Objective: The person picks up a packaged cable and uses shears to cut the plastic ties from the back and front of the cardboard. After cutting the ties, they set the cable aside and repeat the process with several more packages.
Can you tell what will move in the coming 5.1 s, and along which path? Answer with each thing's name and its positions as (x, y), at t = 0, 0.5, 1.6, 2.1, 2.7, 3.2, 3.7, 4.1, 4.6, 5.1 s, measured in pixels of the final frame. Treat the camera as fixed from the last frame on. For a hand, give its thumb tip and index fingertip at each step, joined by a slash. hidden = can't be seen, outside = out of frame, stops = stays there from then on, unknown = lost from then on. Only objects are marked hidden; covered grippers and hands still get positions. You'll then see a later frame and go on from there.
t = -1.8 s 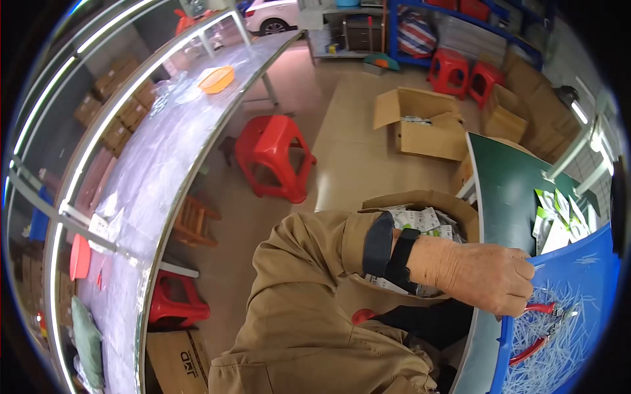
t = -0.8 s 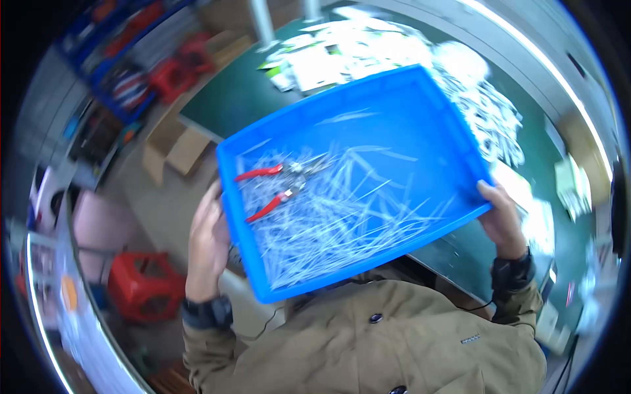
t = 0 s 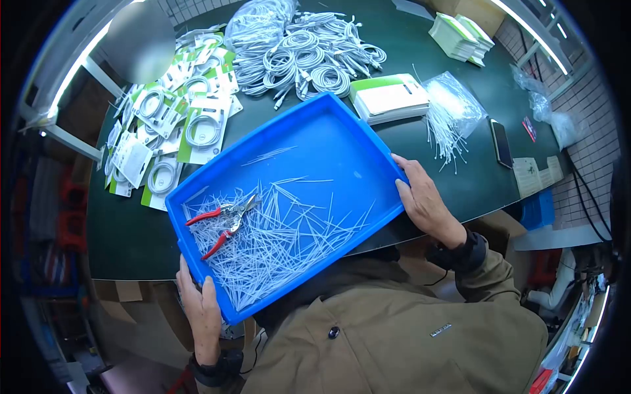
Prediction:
blue plastic tray: (288, 205) (285, 186) (289, 151) stops
red-handled shears: (225, 220) (225, 220) (229, 155) (238, 125) (269, 100) (272, 133) (244, 120) (305, 71) (291, 100) (290, 111)
white cable on green-white card: (203, 130) (203, 130) (203, 130) (203, 130) (203, 130) (203, 130) (203, 130) (203, 130) (210, 71) (169, 30)
left hand: (205, 279)/(185, 252) (192, 243)/(172, 223) (179, 239)/(154, 224) (184, 285)/(171, 275) (147, 274)/(139, 266) (209, 147)/(235, 140) (239, 109)/(236, 104) (288, 78)/(265, 62) (213, 90)/(195, 72) (174, 40)/(161, 34)
right hand: (400, 182)/(395, 155) (402, 150)/(393, 119) (225, 162)/(205, 163) (235, 126)/(217, 122) (234, 119)/(227, 113) (252, 138)/(250, 114) (294, 122)/(278, 65) (296, 94)/(303, 47) (335, 87)/(312, 88) (328, 99)/(301, 89)

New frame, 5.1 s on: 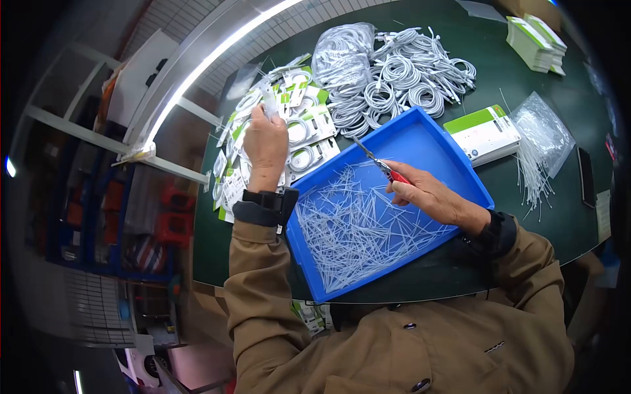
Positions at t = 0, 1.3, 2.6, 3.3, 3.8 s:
red-handled shears: (385, 169) (382, 218) (372, 247) (373, 250) (376, 252)
white cable on green-white card: (269, 103) (334, 215) (336, 233) (316, 235) (318, 235)
left hand: (275, 117)/(263, 110) (327, 223)/(325, 203) (318, 231)/(326, 219) (289, 235)/(302, 222) (297, 234)/(305, 222)
right hand: (393, 183)/(380, 166) (399, 242)/(385, 200) (390, 266)/(374, 234) (396, 267)/(372, 234) (398, 271)/(378, 240)

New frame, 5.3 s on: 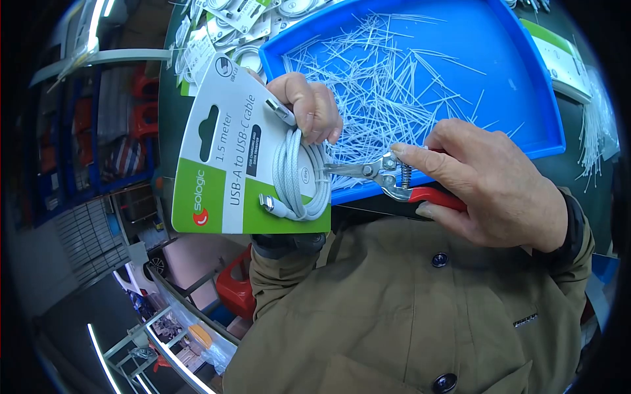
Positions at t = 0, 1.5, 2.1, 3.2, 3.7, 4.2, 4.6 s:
red-handled shears: (392, 175) (428, 181) (469, 93) (455, 85) (449, 88) (446, 102) (439, 119)
white cable on green-white card: (254, 158) (307, 162) (219, 213) hidden hidden hidden hidden
white cable on green-white card: (200, 55) (200, 55) (200, 55) (209, 63) (201, 67) (291, 106) (357, 113)
left hand: (227, 112)/(298, 131) (286, 104)/(319, 123) (178, 212)/(195, 204) (209, 62)/(198, 75) (183, 62)/(191, 58) (239, 78)/(241, 50) (311, 93)/(305, 61)
right hand: (434, 209)/(396, 151) (397, 175)/(392, 156) (443, 121)/(449, 88) (445, 124)/(439, 71) (449, 123)/(445, 55) (460, 150)/(453, 65) (451, 159)/(449, 87)

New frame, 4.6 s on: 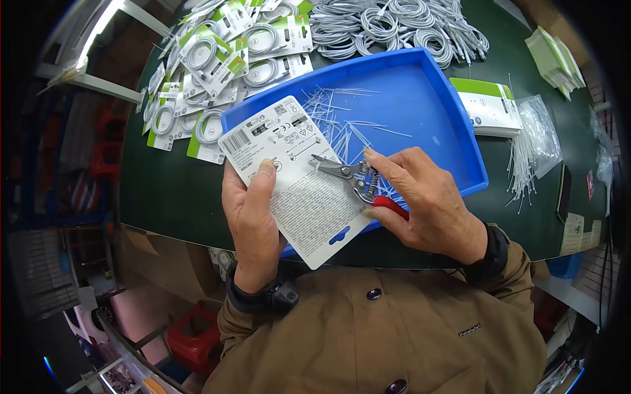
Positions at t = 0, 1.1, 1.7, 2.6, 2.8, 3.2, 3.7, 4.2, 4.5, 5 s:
red-handled shears: (362, 180) (359, 212) (364, 205) (379, 182) (384, 189) (376, 176) (310, 223) (325, 231) (332, 229) (338, 182)
white cable on green-white card: (298, 180) (315, 184) (325, 183) (348, 202) (348, 206) (239, 236) (242, 240) (249, 238) (254, 239) (301, 247)
left hand: (264, 164)/(261, 136) (290, 170)/(288, 145) (304, 169)/(303, 145) (332, 180)/(332, 154) (334, 186)/(332, 161) (238, 201)/(263, 199) (233, 207)/(269, 212) (245, 200)/(267, 210) (239, 194)/(275, 211) (312, 204)/(335, 219)
right hand: (374, 211)/(369, 155) (376, 239)/(367, 191) (378, 231)/(370, 184) (389, 209)/(389, 166) (395, 213)/(393, 171) (392, 213)/(377, 148) (346, 248)/(314, 197) (352, 263)/(330, 212) (362, 254)/(341, 211) (334, 217)/(341, 181)

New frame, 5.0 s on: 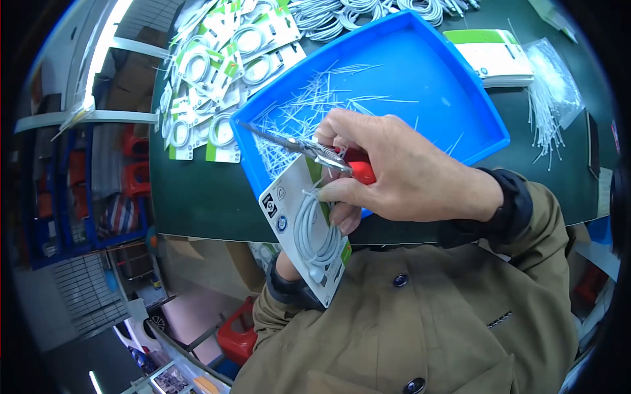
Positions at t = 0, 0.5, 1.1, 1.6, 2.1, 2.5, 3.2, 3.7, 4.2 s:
red-handled shears: (325, 158) (344, 92) (367, 83) (355, 86) (343, 90) (316, 134) (349, 155) (367, 171) (360, 184)
white cable on green-white card: (308, 229) (319, 231) (219, 260) hidden hidden hidden hidden hidden hidden
white cable on green-white card: (205, 73) (205, 73) (205, 73) (206, 69) (209, 74) (229, 147) (287, 157) (312, 161) (310, 158)
left hand: (309, 184)/(336, 196) (320, 181)/(355, 165) (178, 249)/(189, 240) (187, 103)/(190, 70) (174, 95)/(167, 77) (190, 155)/(200, 132) (264, 167)/(262, 139) (282, 161)/(299, 138) (280, 160)/(299, 137)
right hand: (326, 193)/(331, 156) (336, 162)/(340, 137) (360, 128)/(352, 84) (358, 128)/(356, 92) (357, 131)/(334, 67) (345, 172)/(322, 107) (370, 184)/(357, 133) (387, 201)/(376, 154) (383, 212)/(367, 164)

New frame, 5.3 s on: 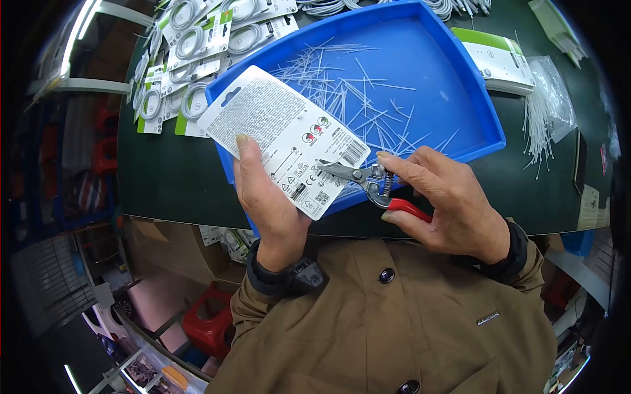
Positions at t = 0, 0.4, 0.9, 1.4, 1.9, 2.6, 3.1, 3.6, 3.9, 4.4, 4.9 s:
red-handled shears: (373, 182) (374, 185) (391, 195) (322, 212) (287, 223) (297, 222) (292, 186) (286, 202) (365, 137) (380, 115) (385, 115)
white cable on green-white card: (284, 140) (285, 141) (303, 135) (167, 214) (165, 212) (174, 226) (193, 228) (186, 231) (165, 261) hidden hidden
left hand: (239, 140)/(269, 114) (241, 138)/(270, 118) (280, 137)/(285, 115) (156, 165)/(178, 188) (147, 159)/(185, 195) (145, 181)/(187, 198) (154, 186)/(188, 193) (139, 194)/(183, 206) (129, 254)/(157, 246) (173, 160)/(156, 145) (200, 131)/(178, 118)
right hand: (396, 215)/(385, 159) (395, 215)/(385, 162) (407, 226)/(400, 173) (370, 236)/(321, 182) (328, 247)/(282, 198) (340, 241)/(294, 198) (310, 217)/(290, 176) (290, 221)/(279, 189) (365, 164)/(362, 128) (375, 149)/(379, 109) (378, 150)/(379, 105)

